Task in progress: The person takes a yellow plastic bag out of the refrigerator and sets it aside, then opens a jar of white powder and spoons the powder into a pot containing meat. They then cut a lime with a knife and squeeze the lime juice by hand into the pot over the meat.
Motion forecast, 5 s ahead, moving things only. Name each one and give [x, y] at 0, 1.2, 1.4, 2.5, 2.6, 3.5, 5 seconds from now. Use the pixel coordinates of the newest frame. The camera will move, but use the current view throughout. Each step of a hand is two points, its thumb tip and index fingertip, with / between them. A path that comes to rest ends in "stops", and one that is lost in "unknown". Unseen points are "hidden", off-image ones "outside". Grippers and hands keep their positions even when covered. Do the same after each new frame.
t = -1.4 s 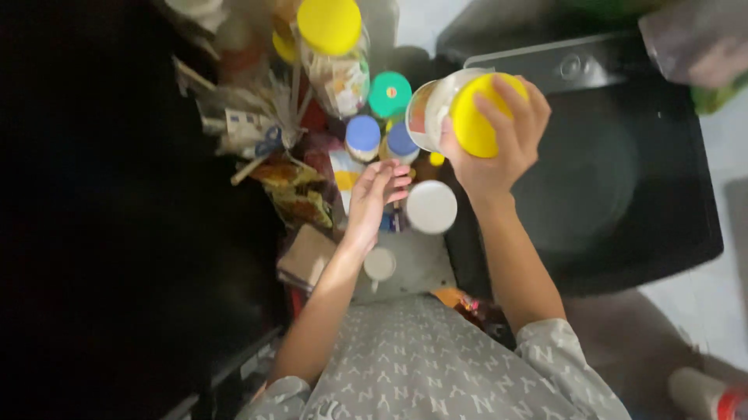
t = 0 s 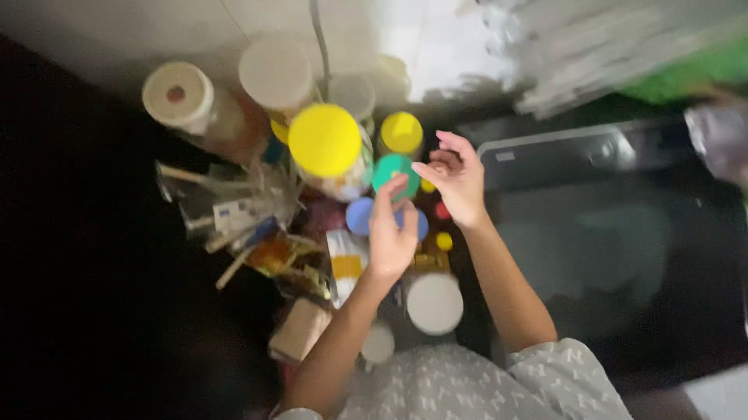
left hand: [410, 209]/[404, 178] outside outside outside outside outside outside
right hand: [418, 169]/[437, 138] outside outside outside outside outside outside

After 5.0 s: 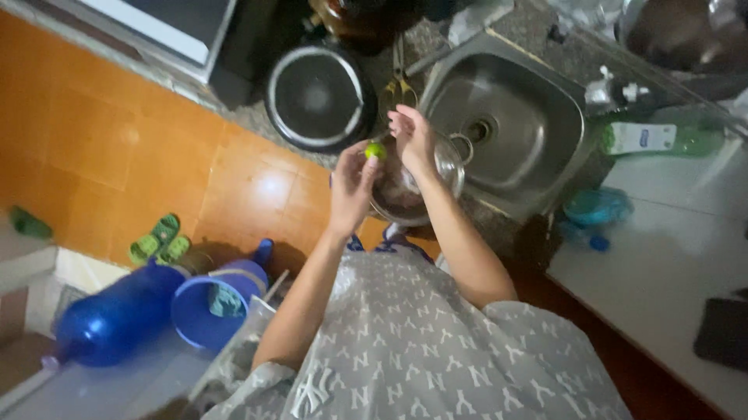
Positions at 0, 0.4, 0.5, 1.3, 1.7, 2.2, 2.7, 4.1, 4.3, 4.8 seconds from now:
green lime: [374, 152] [361, 92] [361, 84] [379, 89] [416, 181] [468, 241] [482, 211] stops
steel cleaver knife: [465, 28] [469, 28] [474, 30] [453, 46] [502, 183] [519, 260] [530, 242] [503, 218] stops
left hand: [373, 160]/[370, 142] [361, 100]/[356, 91] [361, 92]/[354, 81] [375, 98]/[374, 82] [411, 192]/[420, 159] [463, 242]/[471, 237] [475, 216]/[485, 205] [479, 212]/[488, 211] stops
right hand: [394, 117]/[397, 106] [411, 71]/[419, 81] [418, 69]/[426, 87] [427, 94]/[417, 106] [458, 207]/[450, 214] [492, 282]/[477, 286] [501, 261]/[492, 263] [471, 240]/[472, 247] stops

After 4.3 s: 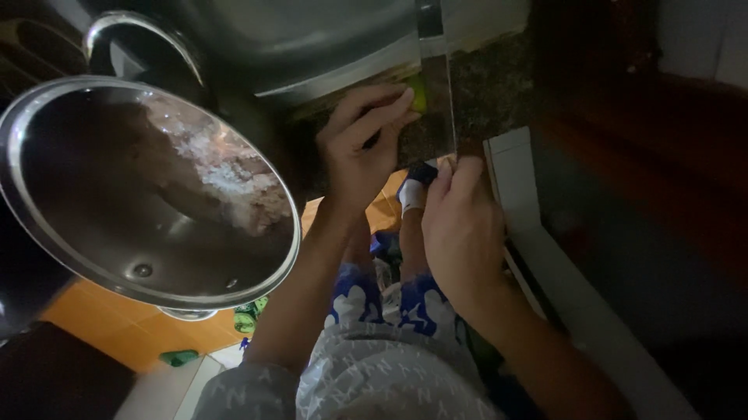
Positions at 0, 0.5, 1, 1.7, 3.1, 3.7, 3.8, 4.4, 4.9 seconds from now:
green lime: [416, 97] [418, 97] [415, 87] [413, 84] [393, 94] [327, 299] [261, 296] outside outside
steel cleaver knife: [437, 91] [438, 87] [431, 67] [428, 88] [460, 98] [363, 61] [326, 37] outside outside
left hand: [407, 109]/[413, 95] [408, 106]/[414, 88] [405, 100]/[407, 84] [402, 96]/[404, 80] [387, 103]/[369, 63] [353, 323]/[303, 274] [290, 316]/[231, 281] [4, 267]/outside outside
right hand: [437, 172]/[453, 173] [431, 172]/[443, 172] [415, 153]/[435, 148] [417, 186]/[435, 185] [452, 174]/[454, 187] [378, 139]/[393, 87] [349, 116]/[381, 56] outside outside

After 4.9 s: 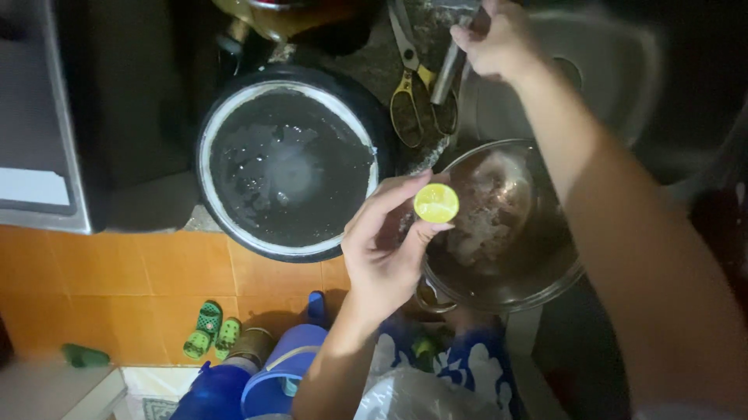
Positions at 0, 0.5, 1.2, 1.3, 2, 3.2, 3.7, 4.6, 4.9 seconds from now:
green lime: [436, 204] [542, 206] [632, 195] [613, 203] [626, 189] [479, 139] [483, 150] [720, 193] [684, 210]
steel cleaver knife: [458, 37] outside outside outside [527, 79] [471, 17] outside stops
left hand: [442, 220]/[422, 187] [568, 223]/[560, 158] [626, 199]/[637, 182] [610, 208]/[616, 185] [619, 198]/[628, 171] [465, 145]/[483, 117] [477, 162]/[482, 128] [738, 197]/[711, 188] [694, 213]/[681, 195]
right hand: [459, 31]/[478, 10] [611, 140]/[613, 108] [690, 203]/[694, 186] [699, 199]/[701, 190] [551, 113]/[568, 88] [451, 28]/[458, 51] [463, 48]/[462, 42] [733, 210]/outside [688, 224]/[717, 194]

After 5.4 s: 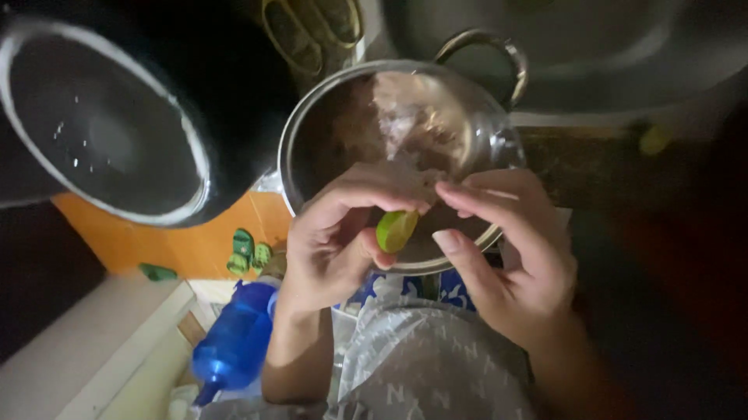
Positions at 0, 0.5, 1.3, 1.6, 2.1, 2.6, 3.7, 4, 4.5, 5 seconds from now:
green lime: [396, 230] [342, 221] [342, 190] [344, 194] [341, 198] [349, 209] [379, 224] [381, 222] [376, 216] [403, 227]
left hand: [374, 239]/[399, 202] [333, 230]/[351, 200] [357, 193]/[346, 170] [359, 192]/[349, 171] [356, 198]/[347, 182] [351, 215]/[358, 191] [363, 238]/[364, 203] [357, 238]/[366, 208] [366, 235]/[372, 193] [385, 238]/[398, 202]
right hand: [438, 233]/[448, 188] [415, 216]/[423, 183] [456, 198]/[477, 173] [425, 205]/[451, 169] [411, 206]/[421, 178] [360, 219]/[366, 196] [591, 129]/[584, 106] [383, 238]/[405, 196] [386, 225]/[391, 183] [414, 235]/[426, 205]

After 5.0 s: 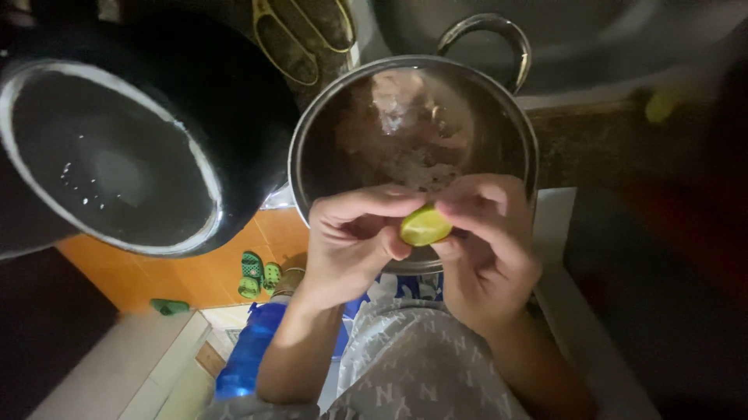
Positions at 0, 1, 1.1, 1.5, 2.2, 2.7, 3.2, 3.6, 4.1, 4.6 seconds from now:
green lime: [425, 225] [433, 244] [441, 252] [455, 253] [462, 243] [433, 248] [384, 229] [351, 219] [348, 215] [361, 220]
left hand: [407, 239]/[416, 201] [404, 256]/[405, 211] [411, 256]/[415, 224] [444, 260]/[444, 223] [441, 257]/[440, 225] [421, 267]/[417, 245] [380, 246]/[377, 200] [358, 207]/[353, 193] [368, 206]/[360, 197] [366, 231]/[355, 210]
right hand: [438, 232]/[447, 199] [433, 260]/[452, 208] [434, 277]/[456, 214] [450, 272]/[488, 213] [454, 273]/[490, 251] [433, 255]/[461, 228] [447, 249]/[502, 181] [438, 228]/[501, 156] [435, 223]/[498, 159] [435, 221]/[493, 157]

